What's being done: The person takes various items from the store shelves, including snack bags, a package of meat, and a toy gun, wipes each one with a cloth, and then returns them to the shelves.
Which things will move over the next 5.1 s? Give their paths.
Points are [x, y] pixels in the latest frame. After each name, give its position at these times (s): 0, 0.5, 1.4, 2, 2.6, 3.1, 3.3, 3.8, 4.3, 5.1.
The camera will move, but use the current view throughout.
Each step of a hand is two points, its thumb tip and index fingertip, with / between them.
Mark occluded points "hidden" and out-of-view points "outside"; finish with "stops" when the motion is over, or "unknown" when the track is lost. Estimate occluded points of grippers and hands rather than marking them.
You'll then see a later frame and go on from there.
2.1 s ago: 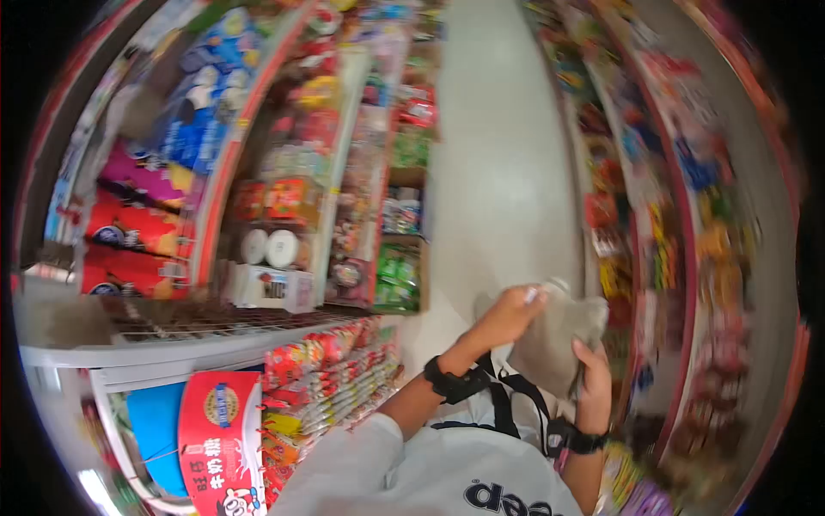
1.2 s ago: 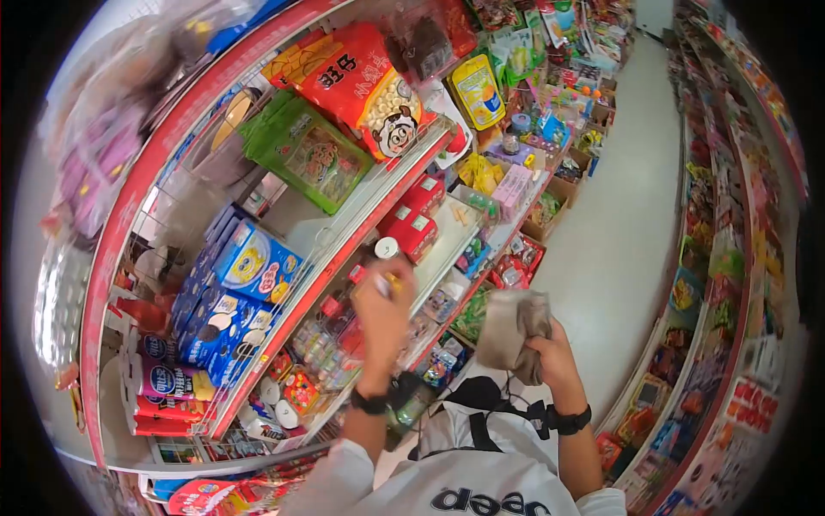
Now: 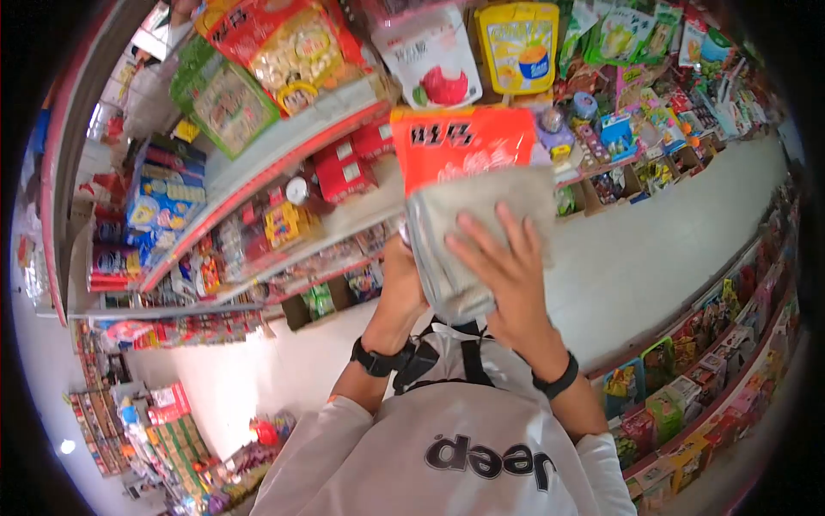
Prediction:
grey cleaning cloth: [474, 232] [417, 319] [230, 346] hidden hidden [505, 421] [556, 425] [656, 384] [724, 275] [739, 148]
red Want Want snack bag: [467, 174] [402, 318] [224, 342] [285, 377] [324, 392] [453, 394] [523, 404] [651, 340] [714, 234] [729, 151]
small white stick with yellow tip: hidden hidden hidden [262, 375] [301, 378] [403, 385] [465, 386] [596, 317] hidden hidden
left hand: [464, 245]/[451, 215] [410, 356]/[405, 341] [245, 374]/[240, 362] [258, 379]/[281, 368] [308, 384]/[322, 380] [428, 391]/[437, 381] [490, 386]/[495, 390] [616, 322]/[613, 332] [712, 246]/[709, 239] [733, 174]/[725, 155]
right hand: [491, 283]/[455, 238] [429, 352]/[413, 317] [235, 367]/[228, 346] [312, 372]/[308, 359] [351, 423]/[353, 404] [494, 426]/[492, 406] [526, 430]/[539, 411] [635, 381]/[648, 366] [719, 280]/[721, 274] [738, 168]/[732, 148]

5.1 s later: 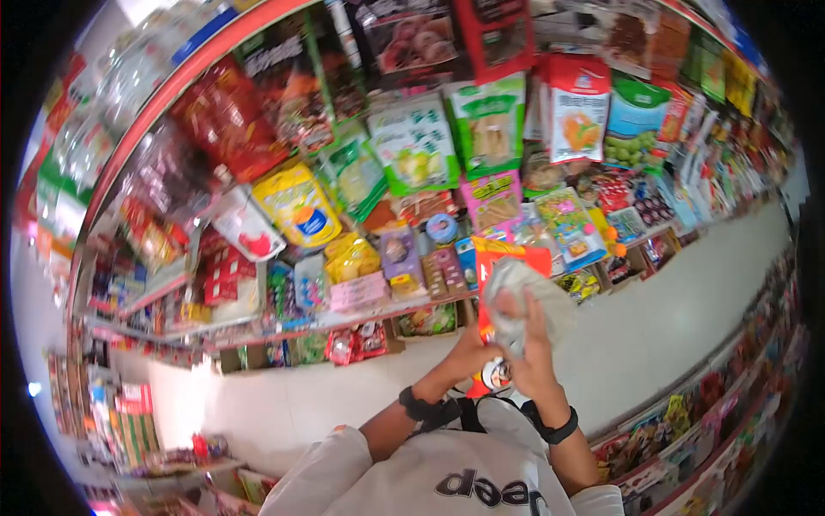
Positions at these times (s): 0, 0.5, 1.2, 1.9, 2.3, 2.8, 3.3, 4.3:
grey cleaning cloth: [528, 303] [410, 332] [325, 335] [301, 381] [363, 364] [370, 245] [361, 241] [353, 277]
red Want Want snack bag: [503, 310] [398, 313] [317, 354] [292, 368] [312, 376] [340, 400] [348, 405] [336, 394]
left hand: [511, 341]/[510, 311] [404, 350]/[404, 323] [320, 378]/[322, 354] [297, 388]/[300, 370] [313, 395]/[315, 378] [341, 414]/[342, 403] [348, 420]/[351, 412] [342, 408]/[341, 398]
right hand: [505, 339]/[501, 308] [407, 365]/[397, 341] [317, 365]/[318, 343] [303, 405]/[291, 391] [356, 344]/[364, 355] [357, 228]/[358, 223] [353, 229]/[360, 221] [344, 260]/[344, 257]

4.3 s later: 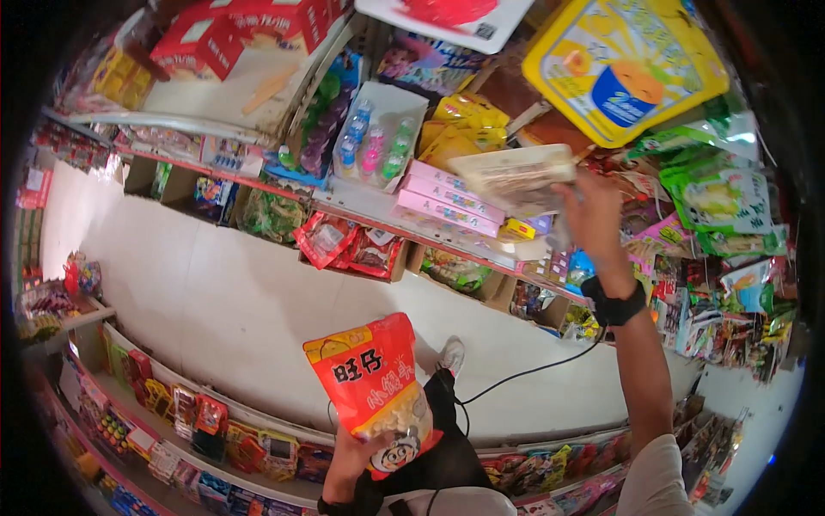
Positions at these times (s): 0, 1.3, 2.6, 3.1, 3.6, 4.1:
grey cleaning cloth: [557, 222] [668, 495] [707, 439] [714, 422] [719, 416] [725, 407]
red Want Want snack bag: [374, 393] [678, 457] [708, 424] [716, 410] [719, 407] [726, 398]
cream dried meat package: [516, 181] [667, 480] [704, 433] [714, 419] [716, 414] [723, 406]
left hand: [395, 434]/[381, 401] [659, 485]/[664, 475] [703, 434]/[703, 431] [712, 420]/[713, 416] [716, 413]/[716, 412] [723, 405]/[723, 403]
right hand: [563, 184]/[567, 179] [658, 501]/[674, 493] [704, 440]/[710, 437] [711, 425]/[717, 419] [717, 416]/[721, 413] [724, 408]/[727, 404]

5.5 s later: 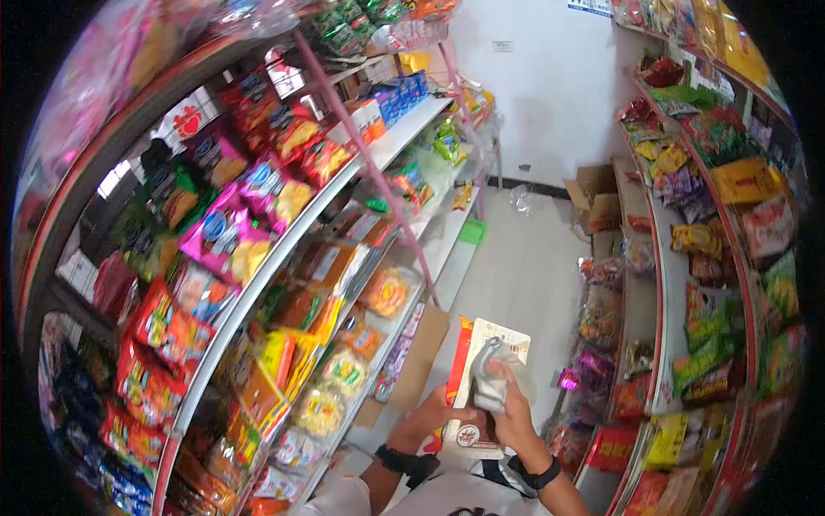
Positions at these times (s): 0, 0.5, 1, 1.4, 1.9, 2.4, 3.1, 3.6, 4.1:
grey cleaning cloth: [496, 375] [570, 262] [559, 162] [539, 139] [500, 117] [465, 118] [532, 157] [549, 194] [559, 231]
red Want Want snack bag: [459, 366] [472, 231] [468, 129] [424, 108] [436, 105] [437, 108] hidden hidden hidden
cream dried meat package: [487, 387] [505, 232] [449, 115] [414, 103] [424, 99] [422, 101] hidden hidden hidden
left hand: [474, 415]/[479, 393] [499, 244]/[496, 239] [446, 117]/[446, 118] [419, 99]/[422, 99] [434, 101]/[443, 100] [461, 110]/[454, 115] [539, 156]/[532, 156] [555, 192]/[554, 196] [565, 227]/[566, 233]
right hand: [494, 404]/[482, 377] [576, 257]/[578, 259] [564, 156]/[564, 160] [542, 133]/[543, 139] [497, 113]/[495, 117] [473, 120]/[468, 124] [532, 156]/[529, 161] [544, 190]/[547, 198] [549, 226]/[555, 236]

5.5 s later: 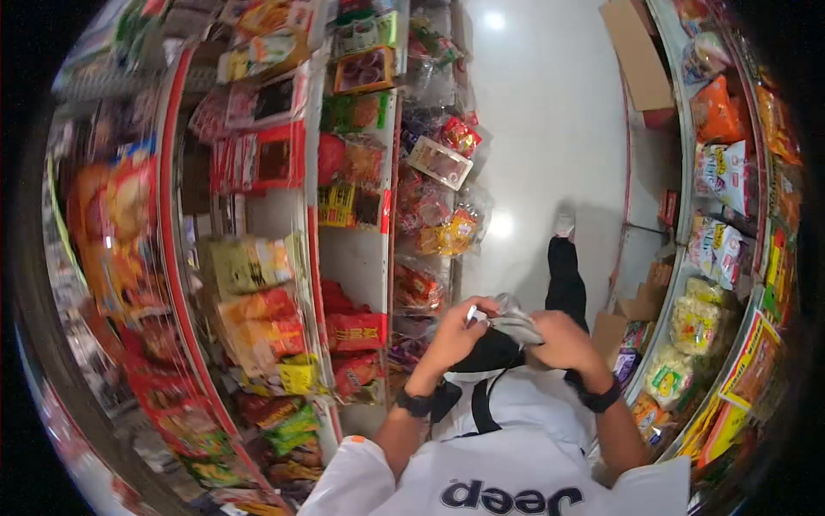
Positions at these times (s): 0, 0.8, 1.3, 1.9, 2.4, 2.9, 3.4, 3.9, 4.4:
grey cleaning cloth: [511, 324] [496, 117] [477, 12] [480, 22] [471, 177] [501, 198] [491, 176] [501, 174] [499, 188]
cream dried meat package: [440, 163] [440, 163] [440, 163] [440, 163] [440, 163] [440, 163] [439, 169] [470, 164] [469, 175]
small white stick with yellow tip: [473, 313] [473, 138] hidden hidden hidden hidden hidden hidden [440, 168]
left hand: [485, 324]/[496, 308] [473, 137]/[479, 145] [498, 36]/[488, 29] [508, 21]/[463, 11] [497, 191]/[463, 171] [486, 204]/[485, 201] [433, 174]/[425, 180] [462, 169]/[461, 163] [456, 165]/[454, 165]
right hand: [530, 346]/[529, 331] [502, 130]/[487, 110] [486, 20]/[480, 13] [497, 36]/[484, 34] [488, 190]/[474, 181] [496, 192]/[493, 186] [491, 171]/[495, 168] [499, 172]/[504, 163] [492, 182]/[496, 182]

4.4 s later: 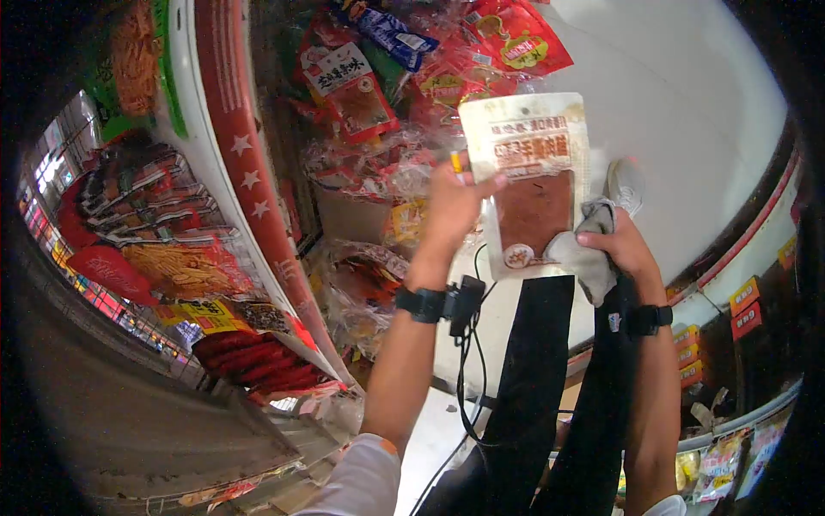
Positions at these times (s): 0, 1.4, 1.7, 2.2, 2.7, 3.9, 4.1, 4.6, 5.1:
grey cleaning cloth: [588, 254] [590, 272] [606, 251] [492, 369] [472, 393] [450, 387] [452, 385] [456, 385] [440, 465]
cream dried meat package: [528, 184] [343, 80] [343, 80] hidden hidden hidden hidden hidden hidden
shiny magenta snack packet: [417, 321] [417, 321] [417, 321] [417, 321] [417, 321] [454, 361] [455, 360] [464, 358] [448, 438]
blue snack packet: hidden hidden hidden hidden [383, 289] [383, 289] [383, 289] [381, 287] [424, 452]
small white stick with yellow tip: [458, 163] [551, 235] [560, 266] hidden hidden hidden hidden hidden hidden
left hand: [508, 174]/[498, 160] [559, 242]/[554, 234] [565, 271]/[562, 263] [511, 402]/[506, 381] [461, 383]/[457, 372] [448, 385]/[450, 373] [410, 373]/[410, 368] [393, 289]/[394, 290] [420, 458]/[419, 455]
right hand: [579, 236]/[583, 215] [589, 267]/[592, 246] [608, 273]/[606, 249] [500, 365]/[503, 369] [472, 385]/[474, 383] [452, 387]/[451, 379] [454, 385]/[454, 380] [458, 383]/[459, 375] [439, 465]/[441, 461]

